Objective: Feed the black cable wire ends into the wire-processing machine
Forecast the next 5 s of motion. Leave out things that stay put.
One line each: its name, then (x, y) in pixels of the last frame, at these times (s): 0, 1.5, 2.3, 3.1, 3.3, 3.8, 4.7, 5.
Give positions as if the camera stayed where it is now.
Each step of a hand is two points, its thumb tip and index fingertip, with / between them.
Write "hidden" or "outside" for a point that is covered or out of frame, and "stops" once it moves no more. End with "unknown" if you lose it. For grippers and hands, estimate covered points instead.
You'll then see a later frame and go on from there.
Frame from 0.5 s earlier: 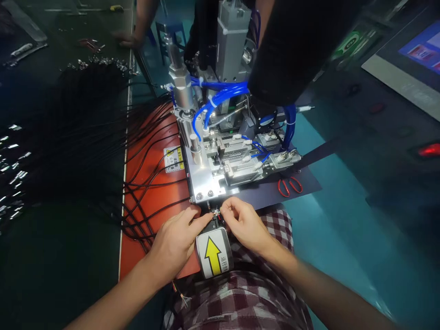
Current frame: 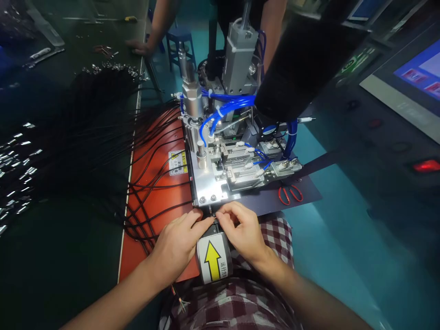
black cable with stripped wire ends: (212, 218) (215, 220) (217, 218) (203, 233) (191, 237) (191, 237) hidden hidden
black cable with stripped wire ends: hidden hidden hidden hidden hidden (166, 294) (211, 243) (218, 244)
left hand: (198, 228)/(213, 219) (199, 227)/(214, 219) (203, 231)/(216, 220) (178, 250)/(188, 226) (177, 252)/(188, 227) (162, 271)/(172, 276) (214, 247)/(218, 249) (223, 246)/(223, 259)
right hand: (220, 213)/(220, 218) (224, 214)/(227, 221) (220, 211)/(223, 219) (222, 211)/(222, 222) (237, 209)/(233, 214) (251, 215)/(250, 221) (225, 238)/(225, 244) (232, 239)/(233, 252)

